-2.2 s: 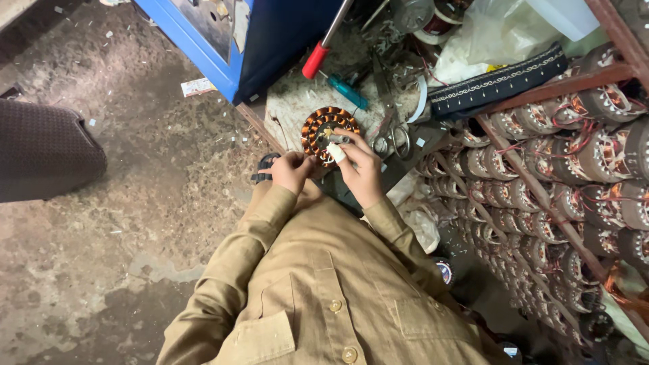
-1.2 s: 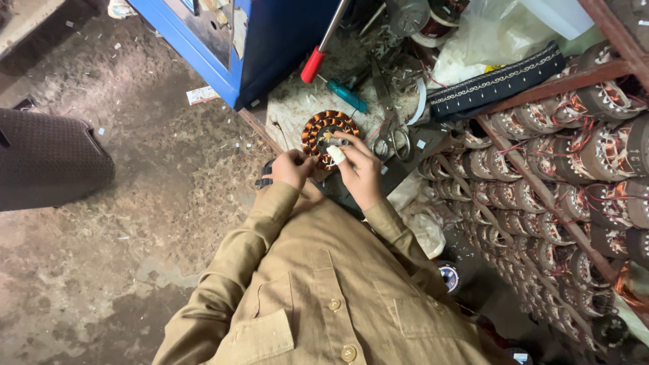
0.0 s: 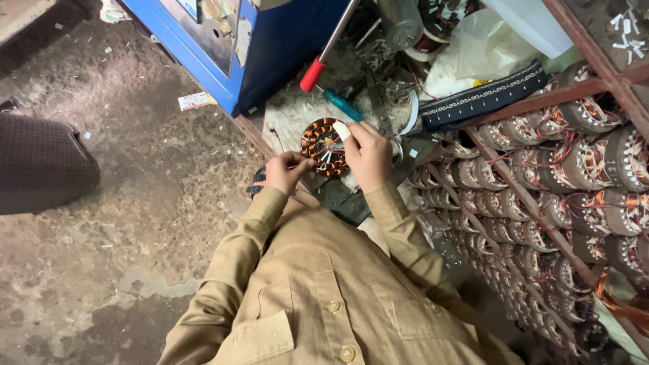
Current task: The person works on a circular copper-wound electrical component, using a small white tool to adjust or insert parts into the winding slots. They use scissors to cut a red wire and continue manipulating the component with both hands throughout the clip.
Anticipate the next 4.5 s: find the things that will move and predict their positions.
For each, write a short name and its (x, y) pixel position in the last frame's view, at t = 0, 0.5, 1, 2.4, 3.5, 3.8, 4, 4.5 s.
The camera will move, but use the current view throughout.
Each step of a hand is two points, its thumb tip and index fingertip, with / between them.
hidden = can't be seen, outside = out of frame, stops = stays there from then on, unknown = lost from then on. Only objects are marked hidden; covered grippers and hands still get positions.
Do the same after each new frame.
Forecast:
thin red wire: (334, 148) (334, 148) (334, 148) (341, 140) (377, 122) (376, 142) (369, 149) (359, 147)
left hand: (311, 162)/(306, 161) (308, 166)/(302, 160) (309, 157)/(299, 161) (306, 159)/(295, 141) (320, 162)/(319, 145) (326, 162)/(320, 145) (327, 162)/(320, 147) (331, 160)/(332, 146)
right hand: (345, 130)/(345, 129) (344, 126)/(348, 128) (343, 127)/(351, 136) (368, 115)/(360, 118) (351, 154)/(351, 139) (351, 160)/(351, 146) (348, 174)/(347, 162) (336, 161)/(332, 150)

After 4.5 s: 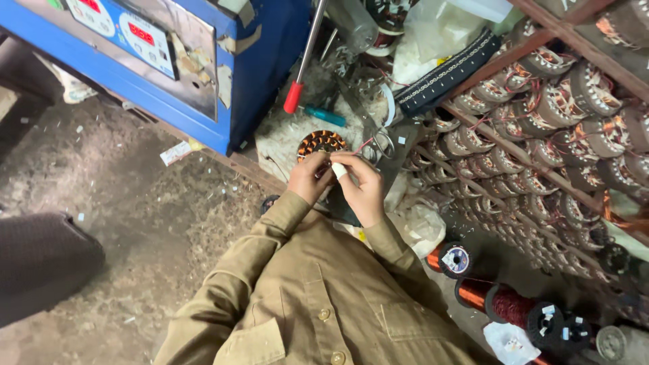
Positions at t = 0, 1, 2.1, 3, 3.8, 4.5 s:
large metal scissors: (365, 122) (365, 122) (365, 122) (359, 127) (394, 156) (396, 149)
thin red wire: (357, 150) (350, 146) (350, 149) (356, 116) (360, 129) (364, 131)
left hand: (333, 169)/(331, 156) (349, 152)/(354, 137) (341, 162)/(340, 152) (353, 122)/(356, 116) (357, 131)/(357, 131) (356, 140)/(359, 140)
right hand: (340, 169)/(334, 159) (347, 151)/(344, 144) (361, 138)/(354, 133) (360, 154)/(365, 136) (397, 201)/(409, 175) (400, 188)/(427, 177)

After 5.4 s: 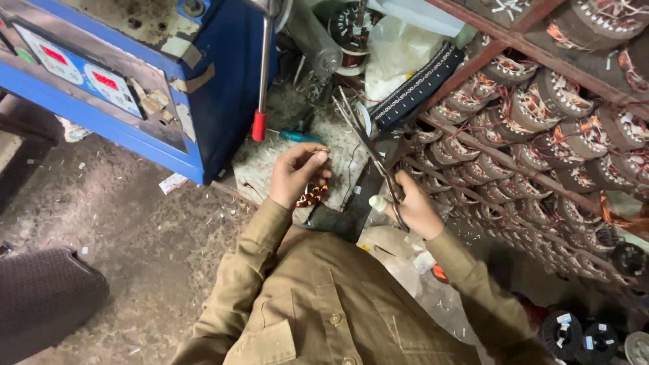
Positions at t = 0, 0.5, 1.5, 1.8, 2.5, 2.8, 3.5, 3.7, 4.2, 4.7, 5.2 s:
large metal scissors: (376, 159) (360, 173) (359, 173) (365, 146) (339, 155) (320, 152) (336, 144) stops
thin red wire: (327, 152) (327, 154) (330, 153) (327, 158) hidden hidden hidden hidden hidden (288, 215) (291, 220)
left hand: (322, 156)/(324, 151) (320, 162)/(323, 153) (322, 162)/(324, 160) (322, 164)/(325, 157) (313, 175)/(313, 169) (302, 180)/(303, 174) (303, 195)/(300, 184) (291, 206)/(289, 196) (284, 211)/(293, 215) (289, 234)/(286, 225) (282, 244)/(275, 225)
right hand: (372, 201)/(391, 190) (360, 215)/(383, 187) (363, 209)/(384, 194) (371, 183)/(396, 176) (337, 168)/(333, 152) (329, 171)/(326, 156) (317, 191)/(302, 178) (308, 199)/(295, 190) (292, 226)/(289, 222) (299, 226)/(294, 221) (307, 229)/(298, 222)

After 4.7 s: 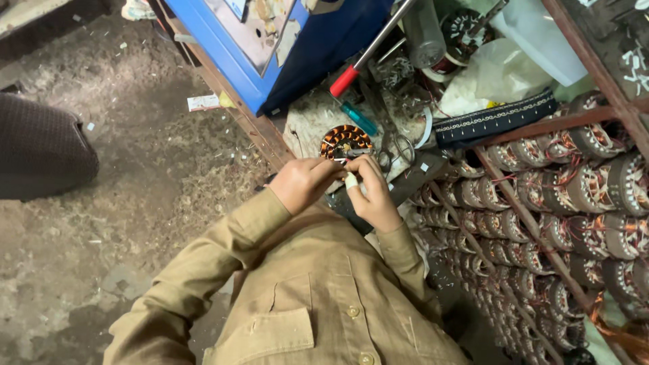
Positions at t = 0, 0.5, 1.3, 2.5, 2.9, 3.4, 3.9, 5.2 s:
thin red wire: (345, 161) (347, 166) (342, 173) hidden (376, 142) (376, 143) hidden hidden
left hand: (336, 178)/(337, 169) (331, 184)/(334, 162) (339, 173)/(335, 178) (362, 136)/(378, 133) (374, 134)/(369, 140) (374, 151)/(380, 142) (386, 154)/(401, 148) (384, 165)/(396, 160)
right hand: (349, 176)/(349, 169) (354, 182)/(351, 171) (354, 184)/(353, 174) (379, 153)/(375, 145) (380, 153)/(378, 148) (378, 155)/(378, 149) (380, 167)/(386, 143) (377, 166)/(379, 157)

